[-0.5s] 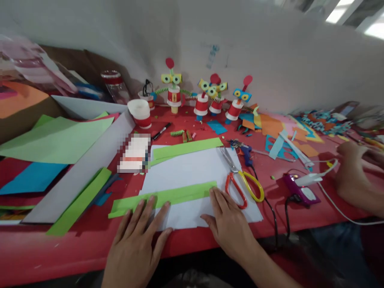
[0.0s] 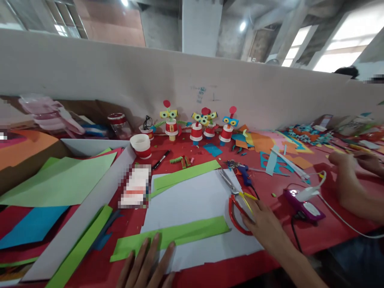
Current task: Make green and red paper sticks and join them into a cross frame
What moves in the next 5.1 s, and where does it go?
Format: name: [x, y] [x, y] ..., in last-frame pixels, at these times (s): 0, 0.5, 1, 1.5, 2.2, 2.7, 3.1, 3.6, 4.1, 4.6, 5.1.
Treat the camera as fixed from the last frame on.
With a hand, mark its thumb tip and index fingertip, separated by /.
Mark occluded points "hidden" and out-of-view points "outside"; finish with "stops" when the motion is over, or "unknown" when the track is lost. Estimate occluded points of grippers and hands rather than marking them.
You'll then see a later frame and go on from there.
folded green paper strip: [174, 232] [180, 233] [187, 226] [189, 225] [187, 226] [182, 231] [181, 232] [182, 230] [180, 231] [180, 228] [183, 227]
red and yellow scissors: [238, 198] [213, 171] [213, 167] stops
right hand: [246, 210]/[240, 196] [218, 179]/[215, 172] [216, 239]/[208, 237] [217, 222]/[217, 225] [224, 214]/[220, 215] [232, 214]/[221, 215] [231, 219]/[222, 216] [234, 217]/[224, 216] [237, 215]/[221, 205] [214, 247]/[210, 219] [215, 246]/[210, 218]

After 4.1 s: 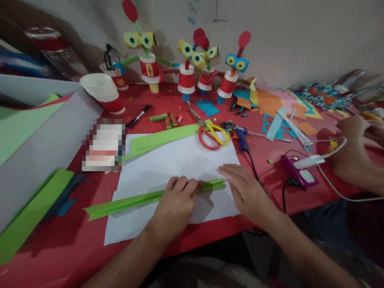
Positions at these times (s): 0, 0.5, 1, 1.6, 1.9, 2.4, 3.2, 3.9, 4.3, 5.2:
folded green paper strip: [161, 197] [162, 194] [164, 193] [148, 195] [153, 194] [167, 193] [169, 191] [160, 196] [89, 76] [110, 139]
left hand: [191, 194]/[202, 186] [178, 196]/[187, 185] [142, 202]/[155, 193] [101, 209]/[121, 195] [86, 213]/[113, 193] [183, 219]/[180, 188] [130, 232]/[116, 198] [190, 196]/[195, 183] [195, 168]/[187, 164] [158, 133]/[158, 135]
right hand: [229, 183]/[211, 173] [199, 211]/[197, 185] [200, 210]/[197, 184] [200, 210]/[197, 184] [201, 210]/[197, 184] [200, 210]/[197, 185] [218, 202]/[218, 179] [212, 185]/[211, 189] [186, 123]/[193, 123] [172, 147]/[175, 139]

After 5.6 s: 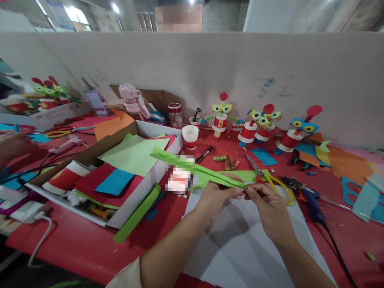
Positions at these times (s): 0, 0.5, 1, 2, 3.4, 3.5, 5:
folded green paper strip: [204, 172] [203, 172] [198, 169] [206, 169] [206, 196] [205, 198] [227, 194]
left hand: [245, 190]/[239, 181] [239, 186]/[231, 181] [241, 186]/[233, 184] [212, 159]/[210, 163] [228, 192]/[231, 193] [227, 192]/[230, 193] [229, 189]/[233, 196]
right hand: [246, 187]/[244, 190] [243, 189]/[245, 190] [240, 192]/[238, 192] [248, 190]/[246, 193] [255, 188]/[254, 189] [255, 187]/[253, 187] [255, 195]/[251, 198]

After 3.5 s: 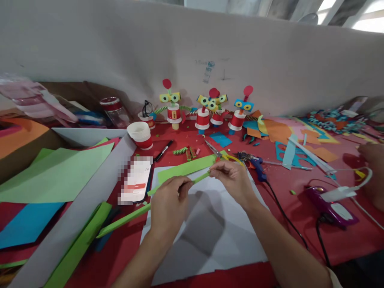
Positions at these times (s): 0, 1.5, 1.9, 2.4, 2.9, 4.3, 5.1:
folded green paper strip: [163, 197] [187, 185] [202, 182] [202, 183] [207, 177] [163, 205] [152, 215]
left hand: [187, 182]/[191, 183] [188, 180]/[193, 184] [189, 181]/[195, 184] [186, 181]/[191, 185] [180, 178]/[185, 177] [180, 198]/[187, 199] [181, 198]/[189, 188]
right hand: [210, 170]/[209, 170] [213, 176]/[210, 181] [212, 178]/[209, 185] [211, 179]/[210, 186] [220, 173]/[220, 179] [202, 189]/[202, 192] [234, 166]/[229, 165]

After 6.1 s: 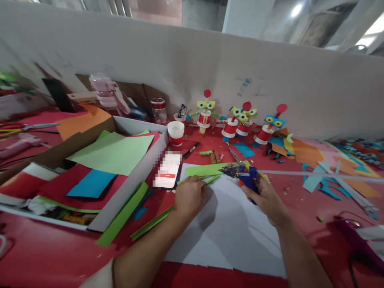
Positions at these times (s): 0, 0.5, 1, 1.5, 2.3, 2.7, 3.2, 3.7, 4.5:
folded green paper strip: [177, 206] [174, 206] [174, 206] [172, 207] [173, 206] [161, 215] [163, 210] [166, 208] [181, 205]
blue hot glue gun: [245, 174] [243, 180] [235, 183] [233, 184] [241, 179] [261, 173] [269, 172] [277, 178] [277, 178]
left hand: [201, 187]/[205, 189] [200, 186]/[204, 186] [201, 186]/[204, 185] [201, 187]/[203, 185] [200, 187]/[203, 185] [201, 192]/[199, 184] [189, 191]/[192, 194] [199, 192]/[202, 195] [204, 186]/[208, 191]
right hand: [240, 186]/[243, 180] [240, 186]/[238, 190] [235, 189]/[233, 193] [234, 188]/[234, 191] [236, 186]/[236, 188] [257, 175]/[257, 185] [264, 175]/[264, 173] [211, 192]/[207, 195] [217, 185]/[218, 184]

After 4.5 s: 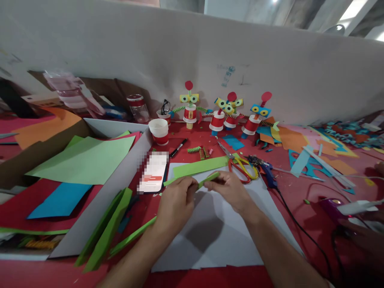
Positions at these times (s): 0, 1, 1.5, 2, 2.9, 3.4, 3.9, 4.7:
folded green paper strip: [168, 210] [199, 147] [155, 136] [222, 168] [213, 176] [216, 180] [211, 188] [195, 189]
blue hot glue gun: [265, 169] [265, 169] [265, 169] [265, 169] [265, 169] [264, 167] [272, 158] [221, 202]
left hand: [192, 186]/[197, 190] [174, 166]/[168, 155] [176, 162]/[176, 171] [202, 190]/[197, 201] [195, 188]/[198, 195] [193, 193]/[196, 200] [187, 205]/[191, 198] [171, 208]/[175, 206]
right hand: [205, 184]/[206, 182] [231, 162]/[236, 162] [188, 199]/[191, 214] [207, 174]/[210, 186] [237, 157]/[242, 160] [264, 172]/[266, 169] [263, 170]/[267, 170] [217, 211]/[221, 207]

